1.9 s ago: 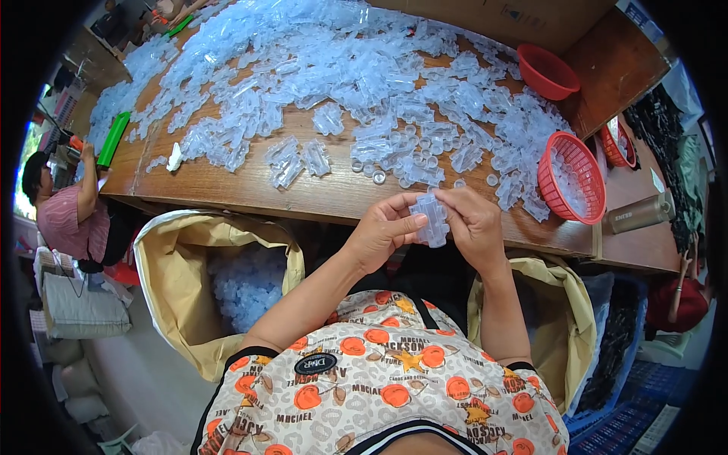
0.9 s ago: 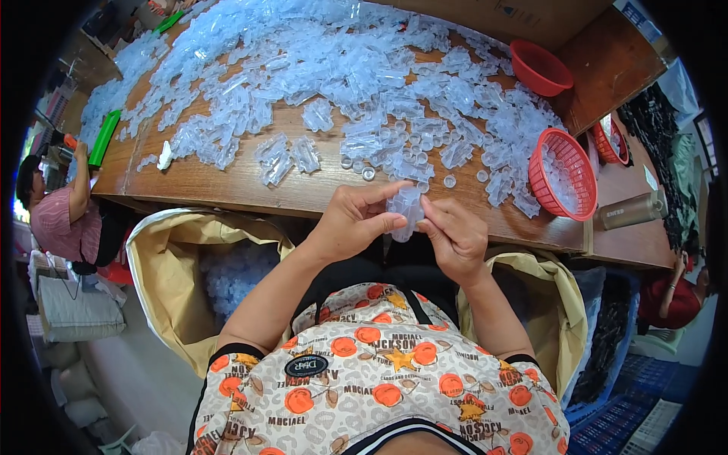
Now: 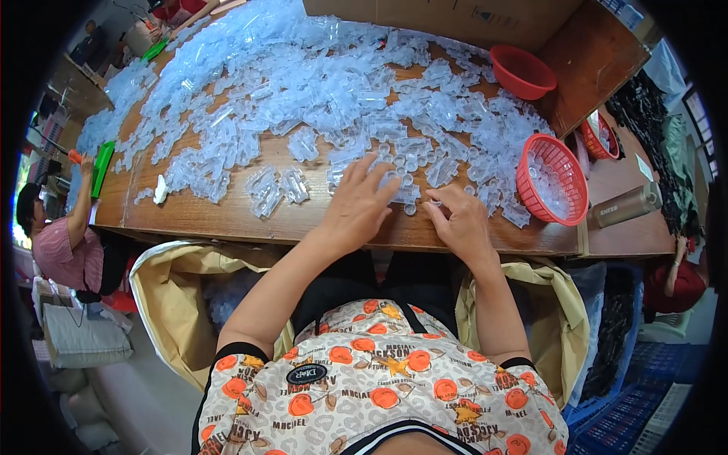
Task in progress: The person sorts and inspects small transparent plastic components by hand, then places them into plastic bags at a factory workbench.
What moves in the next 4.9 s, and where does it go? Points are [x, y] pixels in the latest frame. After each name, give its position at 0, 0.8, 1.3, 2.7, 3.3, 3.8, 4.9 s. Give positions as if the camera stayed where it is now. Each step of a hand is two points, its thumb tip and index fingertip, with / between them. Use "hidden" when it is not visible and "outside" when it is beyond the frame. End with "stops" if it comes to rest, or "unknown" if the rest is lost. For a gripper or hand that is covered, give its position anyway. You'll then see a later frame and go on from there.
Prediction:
clear plastic half shell: hidden [373, 163] [385, 153] [404, 162] [409, 152] [416, 159] [414, 203]
clear plastic half shell: hidden [407, 137] [430, 169] [434, 168] [419, 165] [440, 173] [452, 181]
left hand: [387, 204]/[396, 182] [385, 181]/[376, 151] [387, 162]/[386, 147] [405, 176]/[404, 155] [407, 175]/[406, 148] [402, 174]/[404, 156] [406, 216]/[407, 201]
right hand: [429, 204]/[431, 193] [421, 137]/[417, 136] [447, 155]/[445, 165] [447, 164]/[448, 154] [419, 187]/[427, 153] [455, 176]/[440, 160] [452, 203]/[461, 181]

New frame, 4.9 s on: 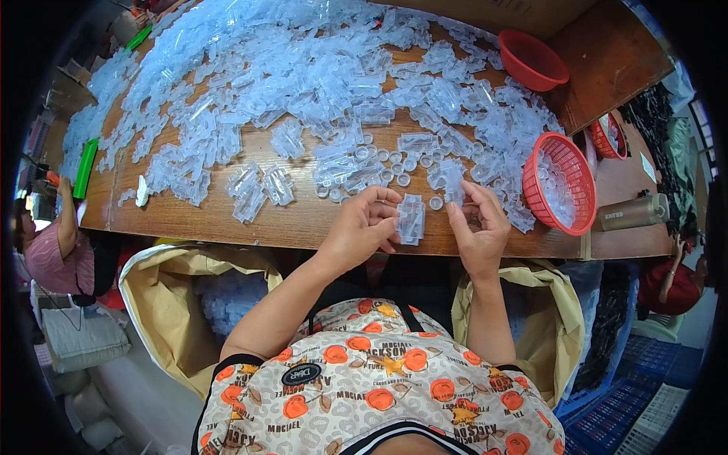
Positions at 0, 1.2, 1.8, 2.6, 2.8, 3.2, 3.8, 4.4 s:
clear plastic half shell: [453, 182] [438, 164] [433, 178] [426, 183] [428, 186] [429, 193] [416, 183] [383, 211]
clear plastic half shell: hidden [430, 162] [427, 176] [421, 181] [424, 185] [425, 192] [414, 183] [381, 211]
left hand: [401, 221]/[401, 204] [419, 159]/[422, 140] [421, 186]/[424, 144] [427, 204]/[430, 153] [425, 205]/[431, 150] [419, 216]/[430, 158] [415, 193]/[414, 146] [377, 219]/[391, 185]
right hand: [452, 207]/[463, 183] [437, 184]/[449, 160] [435, 207]/[449, 179] [428, 215]/[433, 193] [430, 215]/[436, 195] [430, 222]/[445, 197] [429, 211]/[442, 180] [434, 215]/[433, 206]

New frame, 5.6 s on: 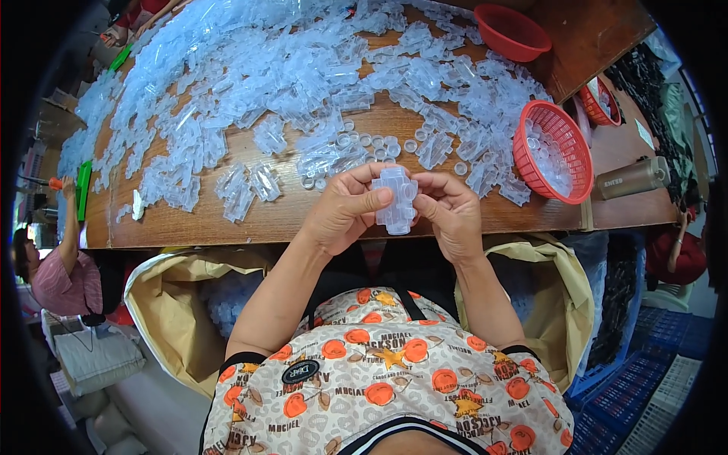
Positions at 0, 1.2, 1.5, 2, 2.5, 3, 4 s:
clear plastic half shell: [395, 205] [395, 205] [395, 205] [395, 207] [426, 183] [423, 189] [408, 179]
clear plastic half shell: [396, 200] [340, 257] hidden hidden hidden hidden hidden
clear plastic half shell: [394, 200] [338, 257] hidden hidden hidden hidden hidden
clear plastic half shell: [433, 149] [433, 149] [433, 149] [410, 147] [383, 146] [402, 163] [398, 193]
left hand: [390, 192]/[401, 171] [343, 269]/[350, 238] [274, 283]/[276, 242] [434, 152]/[432, 135] [396, 142]/[385, 126] [400, 162]/[405, 145] [393, 206]/[402, 165]
right hand: [414, 200]/[412, 183] [376, 265]/[373, 251] [429, 196]/[431, 188] [382, 223]/[404, 199] [413, 206]/[428, 184] [450, 185]/[430, 182] [409, 194]/[419, 153]

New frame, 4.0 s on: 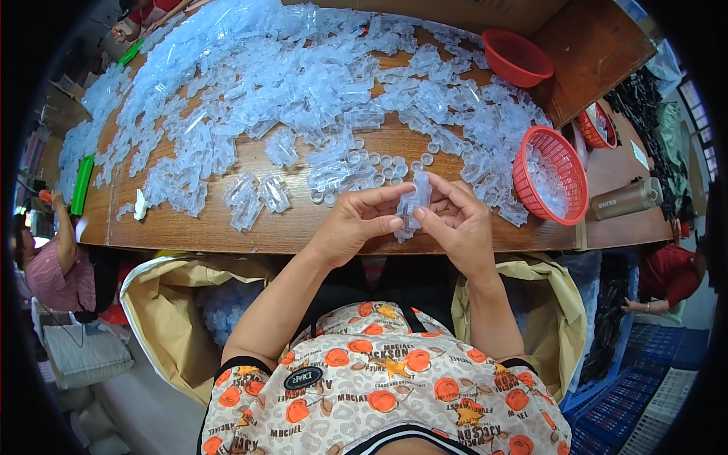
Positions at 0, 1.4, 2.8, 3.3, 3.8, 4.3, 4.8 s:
clear plastic half shell: [420, 199] [410, 207] [410, 210] [410, 210] [402, 214] [403, 214] [408, 224]
left hand: [402, 223]/[411, 185] [400, 225]/[404, 183] [403, 230]/[408, 181] [403, 230]/[408, 182] [394, 215]/[405, 180] [395, 210]/[391, 188] [403, 212]/[413, 194]
right hand: [417, 212]/[427, 174] [422, 227]/[424, 194] [420, 231]/[423, 199] [421, 232]/[423, 202] [416, 227]/[416, 195] [408, 234]/[417, 211] [440, 201]/[444, 202]

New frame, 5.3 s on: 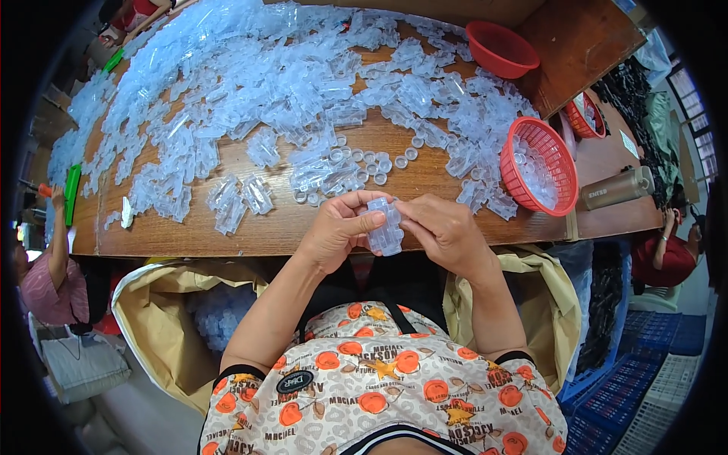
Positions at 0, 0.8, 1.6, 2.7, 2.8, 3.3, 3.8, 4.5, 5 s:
clear plastic half shell: [383, 226] [381, 225] [396, 268] hidden hidden hidden hidden hidden hidden
clear plastic half shell: [382, 226] [380, 225] [395, 268] hidden hidden hidden hidden hidden hidden
clear plastic half shell: hidden hidden hidden hidden hidden [425, 151] [385, 201] [380, 194] [362, 201]
left hand: [385, 216]/[389, 198] [384, 225]/[391, 191] [402, 273]/[404, 257] [259, 296]/[252, 259] [290, 266]/[283, 229] [359, 214]/[341, 160] [364, 204]/[365, 193] [371, 206]/[370, 169] [355, 209]/[356, 177]
right hand: [408, 222]/[400, 206] [402, 229]/[403, 213] [392, 227]/[369, 223] [336, 190]/[331, 174] [330, 187]/[326, 174] [429, 170]/[427, 161] [403, 216]/[402, 212] [405, 215]/[393, 204] [387, 221]/[385, 213]

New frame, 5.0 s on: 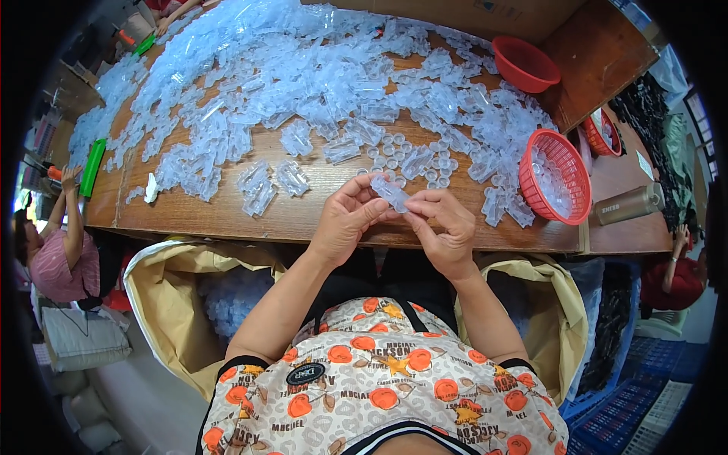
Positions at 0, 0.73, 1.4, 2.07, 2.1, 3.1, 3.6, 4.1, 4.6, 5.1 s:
clear plastic half shell: [390, 193] [410, 193] [405, 192] [414, 182] [416, 183] [423, 177] [428, 195] [421, 201] [421, 194] [415, 191]
clear plastic half shell: [341, 150] [366, 164] stops
clear plastic half shell: hidden hidden [329, 123] [393, 192] [394, 193] [403, 199] [399, 191] [414, 203] [415, 197] [410, 191]
left hand: [383, 200]/[385, 172] [355, 176]/[357, 156] [328, 132]/[327, 115] [399, 191]/[399, 169] [399, 191]/[398, 167] [399, 204]/[404, 169] [398, 197]/[405, 169] [403, 193]/[420, 173] [412, 209]/[416, 169] [419, 217]/[417, 168]
right hand: [411, 215]/[411, 206] [424, 213]/[421, 208] [423, 213]/[421, 206] [426, 200]/[426, 185] [423, 201]/[426, 181] [441, 183]/[438, 168] [446, 194]/[443, 175] [429, 196]/[437, 171] [427, 213]/[435, 184] [421, 216]/[425, 189]

